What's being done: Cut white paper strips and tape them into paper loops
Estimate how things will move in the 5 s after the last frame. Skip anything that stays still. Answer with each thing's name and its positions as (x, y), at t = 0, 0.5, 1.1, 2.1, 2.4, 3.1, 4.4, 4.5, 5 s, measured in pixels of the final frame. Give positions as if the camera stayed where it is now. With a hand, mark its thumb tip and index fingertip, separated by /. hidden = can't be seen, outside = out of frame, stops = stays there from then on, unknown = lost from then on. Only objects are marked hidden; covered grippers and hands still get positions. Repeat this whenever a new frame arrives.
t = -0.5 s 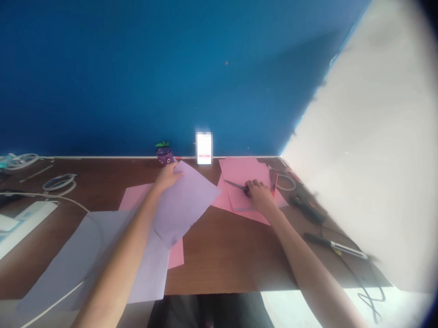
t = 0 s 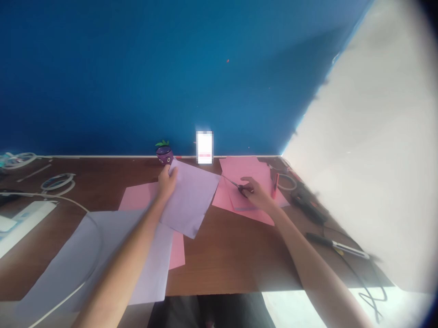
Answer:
right hand: (246, 191)/(241, 180) (240, 194)/(237, 191) (240, 196)/(234, 191) (237, 198)/(231, 192) (239, 199)/(232, 192) stops

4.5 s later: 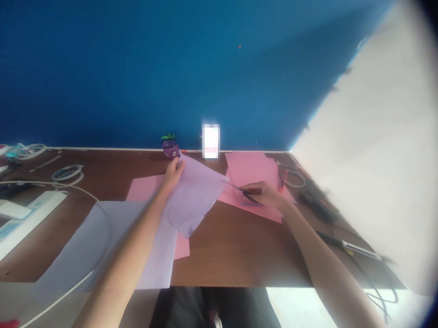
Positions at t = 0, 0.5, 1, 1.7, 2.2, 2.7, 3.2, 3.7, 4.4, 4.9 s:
right hand: (246, 196)/(239, 189) (246, 197)/(238, 189) (244, 196)/(237, 189) (244, 194)/(235, 189) (241, 194)/(234, 188) (238, 195)/(231, 190) (238, 196)/(230, 192) stops

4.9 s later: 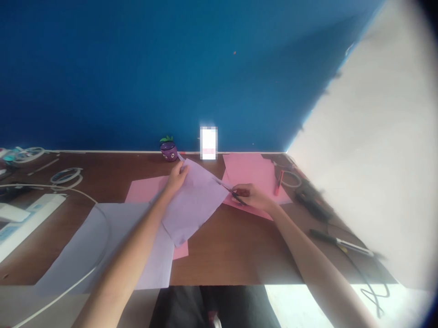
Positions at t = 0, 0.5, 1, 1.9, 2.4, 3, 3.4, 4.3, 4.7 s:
small lavender-white paper sheet: (193, 199) (196, 201) (196, 201) (199, 205) (201, 206) (202, 206) (206, 210) (209, 212) (211, 214)
left hand: (189, 167)/(190, 167) (193, 167)/(192, 170) (192, 168)/(193, 170) (198, 169)/(196, 173) (199, 170)/(196, 175) (199, 170)/(197, 175) (203, 171)/(199, 177) (205, 173)/(201, 178) (208, 174)/(204, 180)

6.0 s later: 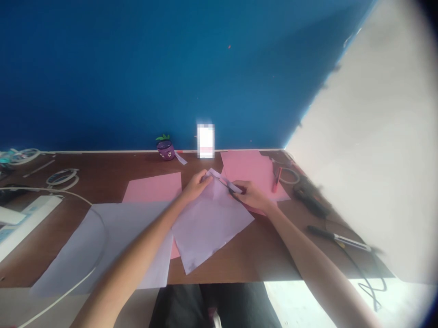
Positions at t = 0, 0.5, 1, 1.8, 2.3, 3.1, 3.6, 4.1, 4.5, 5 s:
black-handled scissors: (229, 188) (228, 186) (241, 173) (255, 171) (249, 175) stops
small lavender-white paper sheet: (209, 220) (209, 222) (187, 215) (159, 206) stops
lavender-white paper strip: (225, 181) (225, 181) (222, 180) (222, 180) (225, 180) (225, 180) (221, 178) (216, 188) stops
right hand: (232, 193)/(228, 193) (232, 193)/(228, 193) (241, 180)/(239, 173) (260, 177)/(259, 173) (250, 178)/(249, 180) (252, 178)/(250, 177) (257, 179)/(256, 178) stops

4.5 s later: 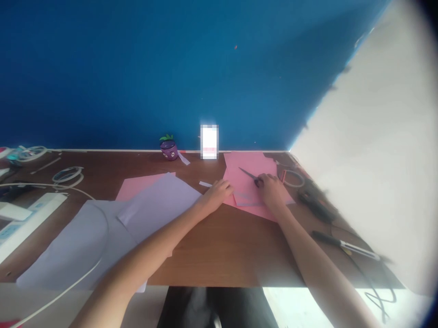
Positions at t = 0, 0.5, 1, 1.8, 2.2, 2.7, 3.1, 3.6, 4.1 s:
black-handled scissors: (254, 178) (255, 178) (257, 175) (238, 183) (244, 181) stops
white tape roll: (294, 179) (294, 179) (294, 179) (294, 179) (294, 179) (294, 179) (295, 176) (288, 171) (240, 177)
left hand: (228, 193)/(233, 194) (222, 192)/(232, 193) (230, 187)/(229, 190) (223, 174)/(222, 181) (219, 176)/(218, 179) (225, 178)/(221, 182) (227, 178)/(224, 181) (223, 181)/(225, 181) (228, 178)/(229, 175)
right hand: (262, 181)/(259, 180) (261, 182)/(259, 180) (262, 179)/(258, 173) (242, 187)/(245, 171) (246, 185)/(252, 171) (252, 183)/(254, 173) (283, 176)/(285, 168) (284, 173)/(285, 168) (255, 176)/(250, 171)

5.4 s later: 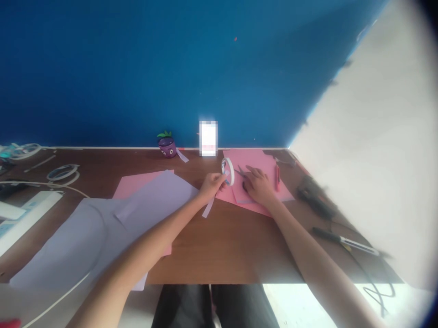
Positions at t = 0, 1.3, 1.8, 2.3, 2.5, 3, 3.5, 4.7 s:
lavender-white paper strip: (214, 194) (215, 199) (215, 201) (213, 202) (218, 203) (221, 201) (214, 202) (215, 172)
white tape roll: (228, 171) (237, 189) (240, 195) (239, 193) (244, 190) (247, 183) (249, 183) (272, 162)
left hand: (227, 175)/(226, 186) (235, 186)/(229, 196) (239, 193)/(231, 200) (239, 193)/(235, 200) (235, 185)/(237, 194) (225, 183)/(230, 172) (223, 175)/(226, 170) (215, 170)/(216, 173)
right hand: (247, 181)/(242, 174) (249, 182)/(239, 176) (256, 172)/(252, 172) (244, 182)/(235, 178) (244, 179)/(238, 180) (246, 175)/(245, 179) (249, 176)/(247, 180) (276, 167)/(265, 164)

